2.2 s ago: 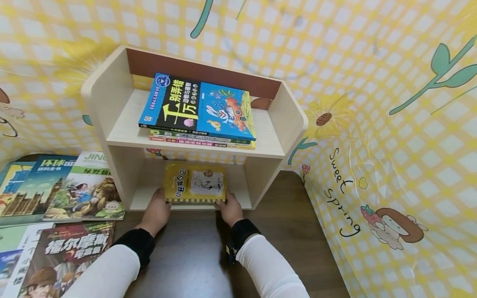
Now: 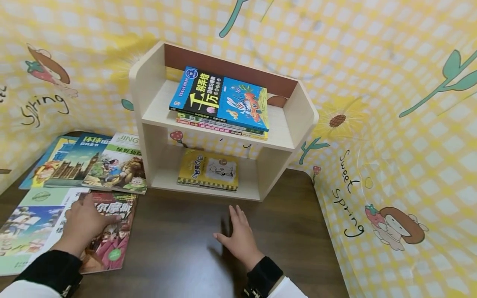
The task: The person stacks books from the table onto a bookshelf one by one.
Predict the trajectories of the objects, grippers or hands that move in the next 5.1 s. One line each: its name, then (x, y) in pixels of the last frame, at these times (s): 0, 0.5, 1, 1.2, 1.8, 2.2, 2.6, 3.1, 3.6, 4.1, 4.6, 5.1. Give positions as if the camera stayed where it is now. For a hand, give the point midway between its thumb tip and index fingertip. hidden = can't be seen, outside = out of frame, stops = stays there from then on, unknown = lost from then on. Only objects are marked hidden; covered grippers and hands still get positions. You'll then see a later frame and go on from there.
dark red Sherlock Holmes book: (103, 229) (103, 229) (100, 229) (99, 230) (107, 229) (160, 221) (183, 216) (192, 216) (197, 229) (201, 229) (204, 224) (204, 212)
left hand: (101, 206) (83, 223) unknown

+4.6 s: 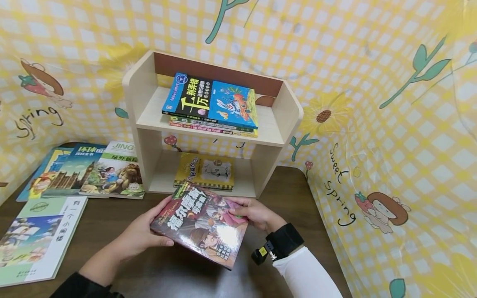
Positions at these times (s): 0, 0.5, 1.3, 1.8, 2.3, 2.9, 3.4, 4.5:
dark red Sherlock Holmes book: (202, 223) (201, 211) (201, 185) (196, 161) (205, 141) (210, 127) (209, 116) (211, 105)
left hand: (167, 215) (167, 209) (162, 192) (155, 170) (167, 146) (174, 128) (173, 118) (177, 107)
right hand: (220, 203) (229, 190) (236, 184) (230, 178) (237, 156) (237, 137) (235, 126) (230, 117)

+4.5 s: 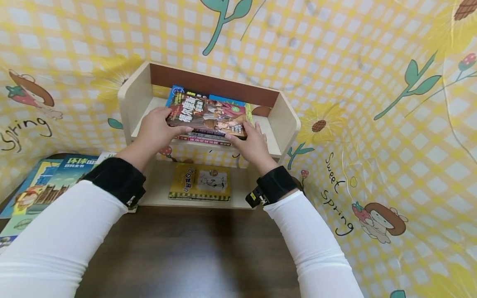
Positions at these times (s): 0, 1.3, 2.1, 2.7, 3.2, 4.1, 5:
green and white JINGDIAN book with lion cover: (104, 159) (104, 159) (104, 159) (104, 159) (104, 159) (93, 166) (84, 179)
left hand: (174, 117) (171, 118) (127, 161) (74, 180) (75, 194) (88, 193) unknown
right hand: (228, 127) (230, 127) (225, 175) (212, 208) (212, 225) (216, 234) (220, 234)

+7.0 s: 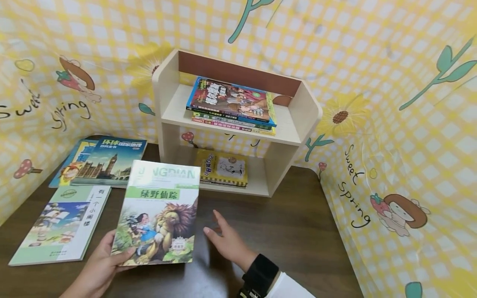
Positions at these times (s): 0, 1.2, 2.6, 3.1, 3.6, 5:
green and white JINGDIAN book with lion cover: (159, 212) (209, 196) (214, 221) (212, 204) (210, 189) (213, 188)
left hand: (126, 238) (184, 215) (173, 208) (173, 199) (173, 191) (182, 193)
right hand: (203, 217) (232, 201) (241, 205) (246, 190) (241, 193) (235, 199)

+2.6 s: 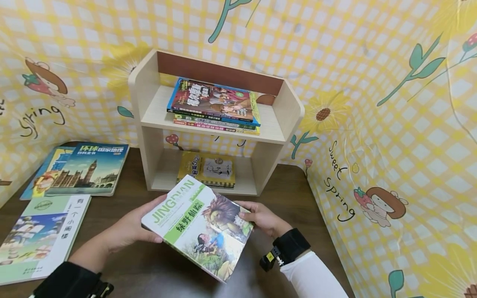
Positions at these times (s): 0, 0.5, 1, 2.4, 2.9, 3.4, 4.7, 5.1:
green and white JINGDIAN book with lion cover: (201, 225) (198, 207) (196, 192) (199, 190) (199, 193) (201, 188) (206, 170) (206, 169)
left hand: (157, 214) (157, 205) (157, 196) (167, 197) (168, 199) (172, 196) (179, 178) (180, 177)
right hand: (228, 207) (233, 191) (228, 194) (223, 200) (219, 203) (223, 200) (222, 181) (224, 180)

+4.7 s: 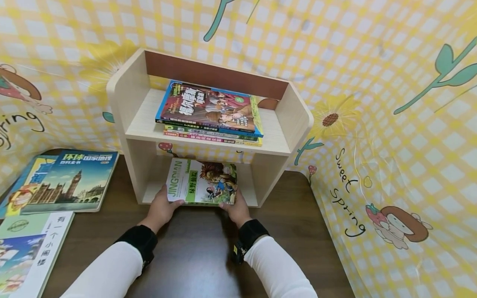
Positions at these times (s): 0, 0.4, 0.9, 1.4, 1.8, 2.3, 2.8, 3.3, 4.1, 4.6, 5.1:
pale green book with sailing ship picture: (22, 257) (22, 257) (22, 257) (22, 257) (22, 257) (22, 257) (22, 257) (22, 257) (25, 258) (26, 259) (35, 254)
left hand: (173, 190) (173, 188) (175, 186) (175, 185) (175, 184) (155, 194) (111, 210) (9, 243) outside outside (1, 263)
right hand: (220, 192) (222, 190) (222, 188) (221, 187) (222, 189) (219, 203) (209, 221) (205, 231) (210, 235) unknown

